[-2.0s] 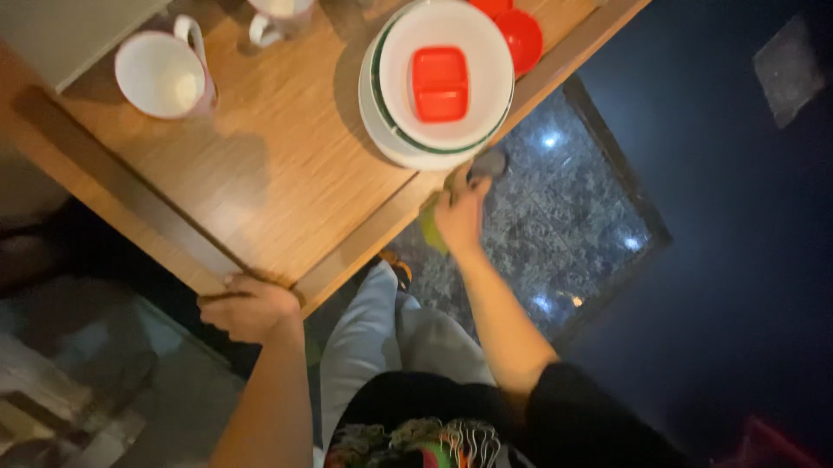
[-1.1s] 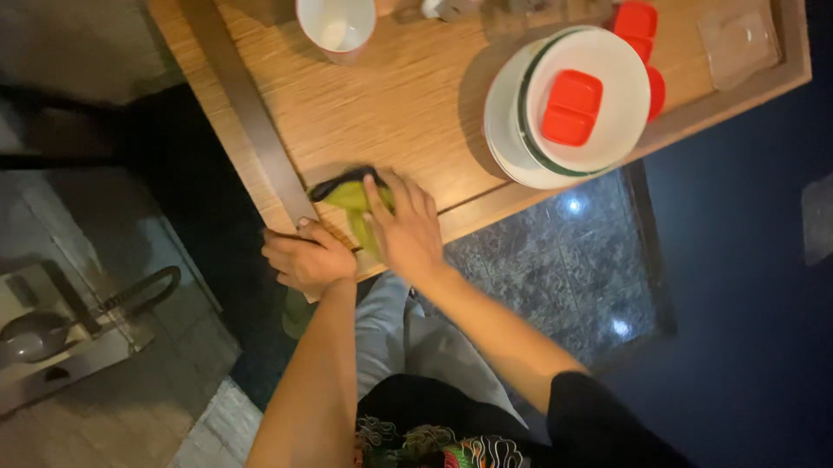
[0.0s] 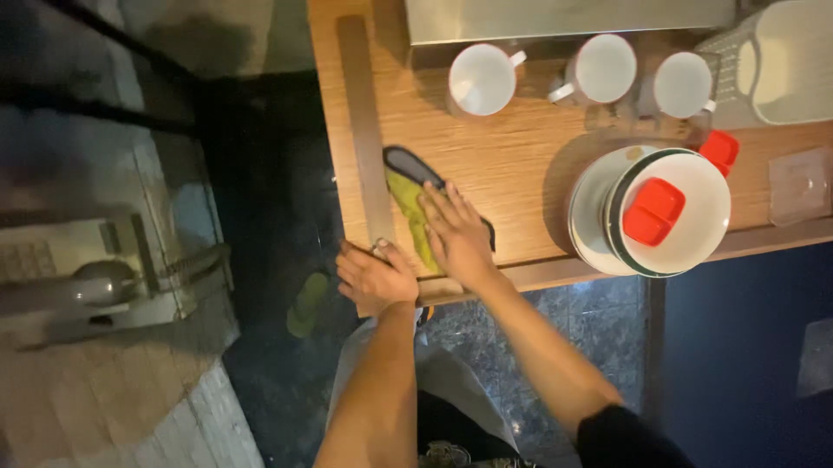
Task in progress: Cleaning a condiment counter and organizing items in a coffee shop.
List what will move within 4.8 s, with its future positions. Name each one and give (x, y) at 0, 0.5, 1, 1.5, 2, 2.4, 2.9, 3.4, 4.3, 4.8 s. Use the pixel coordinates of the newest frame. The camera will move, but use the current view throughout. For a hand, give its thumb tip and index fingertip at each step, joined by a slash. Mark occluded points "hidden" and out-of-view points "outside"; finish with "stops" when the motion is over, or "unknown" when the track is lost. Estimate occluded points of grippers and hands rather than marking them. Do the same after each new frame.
green and grey cleaning cloth: (427, 208) (409, 213) (405, 199) (411, 170) (401, 142) (408, 200) (404, 179) (384, 118) (374, 185) (370, 108)
left hand: (383, 242)/(339, 239) (382, 236)/(340, 234) (386, 241)/(342, 239) (386, 248)/(342, 246) (387, 244)/(343, 244) (387, 245)/(342, 245) (385, 243)/(342, 243) (386, 240)/(344, 238) (400, 237)/(345, 235) (404, 233)/(344, 235)
right hand: (427, 227)/(419, 194) (408, 238)/(404, 201) (409, 230)/(404, 189) (408, 202)/(413, 163) (406, 178)/(403, 133) (421, 234)/(401, 190) (403, 217)/(400, 170) (383, 178)/(375, 136) (377, 214)/(366, 214) (345, 159)/(335, 129)

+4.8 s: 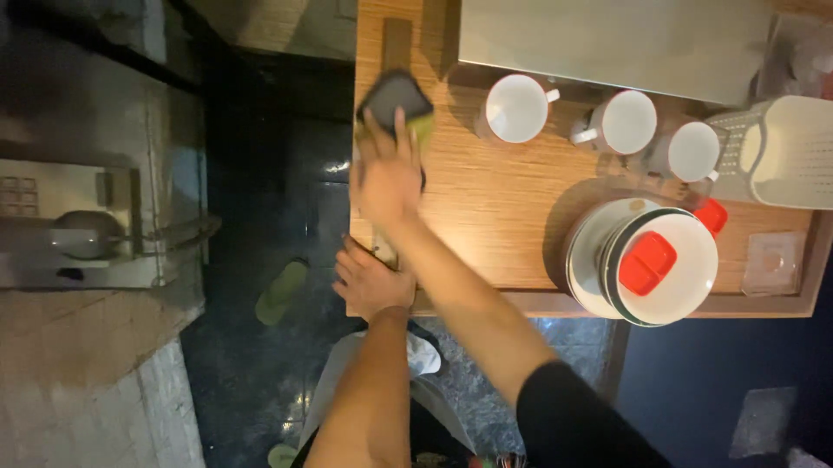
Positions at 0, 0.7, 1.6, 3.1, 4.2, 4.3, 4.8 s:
green and grey cleaning cloth: (396, 120) (403, 13) (380, 269) (532, 281) (791, 186) (634, 205) (507, 245)
left hand: (402, 247)/(342, 237) (403, 250)/(343, 233) (342, 351)/(318, 321) (477, 280)/(481, 208) (603, 276)/(642, 240) (495, 290)/(515, 266) (433, 313)/(441, 295)
right hand: (360, 164)/(357, 132) (365, 51)/(370, 13) (371, 314)/(352, 280) (551, 295)/(534, 257) outside (726, 284)/(740, 273) (583, 295)/(574, 281)

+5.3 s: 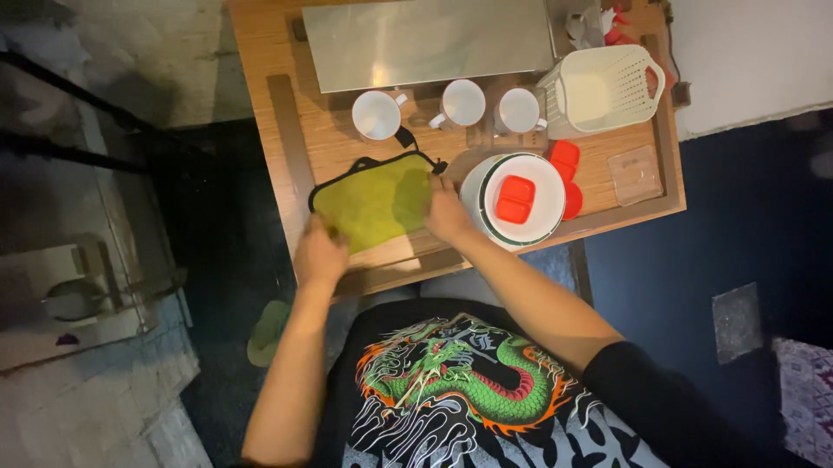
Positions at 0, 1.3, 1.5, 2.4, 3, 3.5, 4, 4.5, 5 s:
green and grey cleaning cloth: (375, 204) (383, 223) (362, 249) (515, 390) (431, 322) (364, 238) (363, 255) (370, 257) (422, 154)
left hand: (340, 231)/(320, 221) (317, 231)/(300, 226) (332, 242)/(314, 232) (446, 420)/(430, 400) (366, 333)/(360, 330) (301, 289)/(298, 279) (391, 242)/(416, 213) (400, 220)/(417, 215) (342, 193)/(356, 173)
right hand: (424, 205)/(429, 168) (506, 185)/(509, 168) (485, 224)/(486, 192) (578, 360)/(580, 347) (512, 289)/(515, 282) (436, 265)/(435, 250) (414, 274)/(423, 274) (428, 267)/(432, 267) (459, 204)/(464, 189)

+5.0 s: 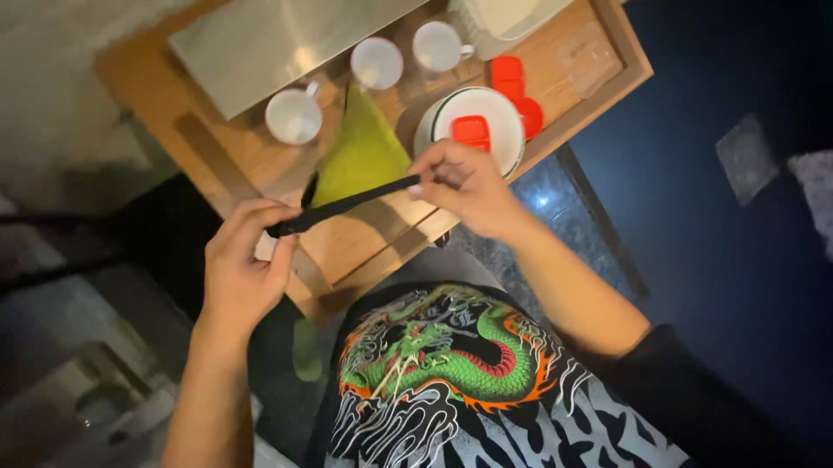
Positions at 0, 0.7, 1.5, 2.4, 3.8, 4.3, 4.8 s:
green and grey cleaning cloth: (358, 162) (359, 248) (365, 237) (363, 235) (357, 225) (368, 235) (366, 234)
left hand: (295, 237)/(298, 213) (303, 235)/(300, 222) (337, 253)/(320, 232) (346, 248)/(338, 263) (378, 240)/(362, 252) (348, 238)/(336, 227) (329, 253)/(330, 234)
right hand: (418, 195)/(418, 176) (370, 188)/(366, 179) (386, 220)/(372, 205) (399, 229)/(390, 217) (367, 188)/(351, 169) (381, 196)/(361, 177) (389, 200)/(363, 186)

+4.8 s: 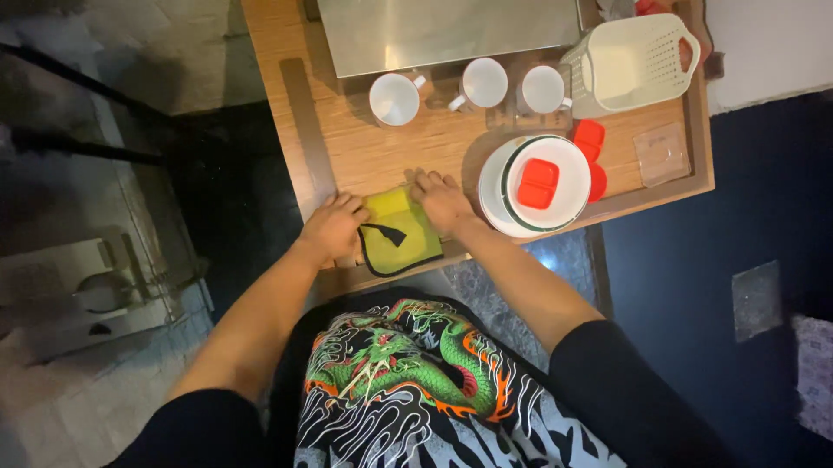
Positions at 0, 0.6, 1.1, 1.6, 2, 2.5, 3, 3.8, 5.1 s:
green and grey cleaning cloth: (397, 231) (392, 245) (391, 238) (383, 227) (384, 224) (427, 189) (403, 205) (336, 169) (344, 163)
left hand: (356, 235)/(364, 218) (358, 240)/(369, 224) (365, 239)/(361, 225) (363, 242)/(359, 222) (368, 245)/(356, 222) (372, 253)/(376, 234) (281, 198)/(280, 181) (303, 177)/(290, 174) (305, 167)/(296, 164)
right hand: (430, 210)/(412, 188) (415, 220)/(394, 206) (409, 222)/(394, 203) (410, 239)/(398, 211) (401, 223)/(400, 201) (415, 200)/(428, 178) (407, 234)/(397, 200) (334, 191)/(342, 158) (341, 192)/(346, 163)

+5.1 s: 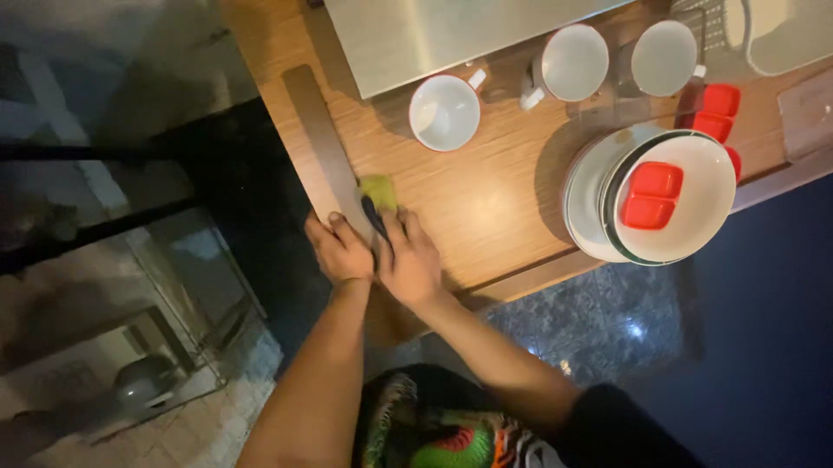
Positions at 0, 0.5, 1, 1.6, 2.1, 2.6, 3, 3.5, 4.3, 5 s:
green and grey cleaning cloth: (380, 208) (361, 171) (305, 167) (270, 136) (296, 156) (256, 85) (388, 270) (395, 316) (489, 284) (537, 314)
right hand: (382, 244)/(383, 208) (371, 211)/(368, 172) (325, 191)/(295, 161) (301, 166)/(268, 129) (317, 189)/(297, 157) (278, 122)/(259, 72) (418, 300)/(391, 275) (424, 331)/(409, 318) (497, 314)/(495, 295) (522, 341)/(554, 301)

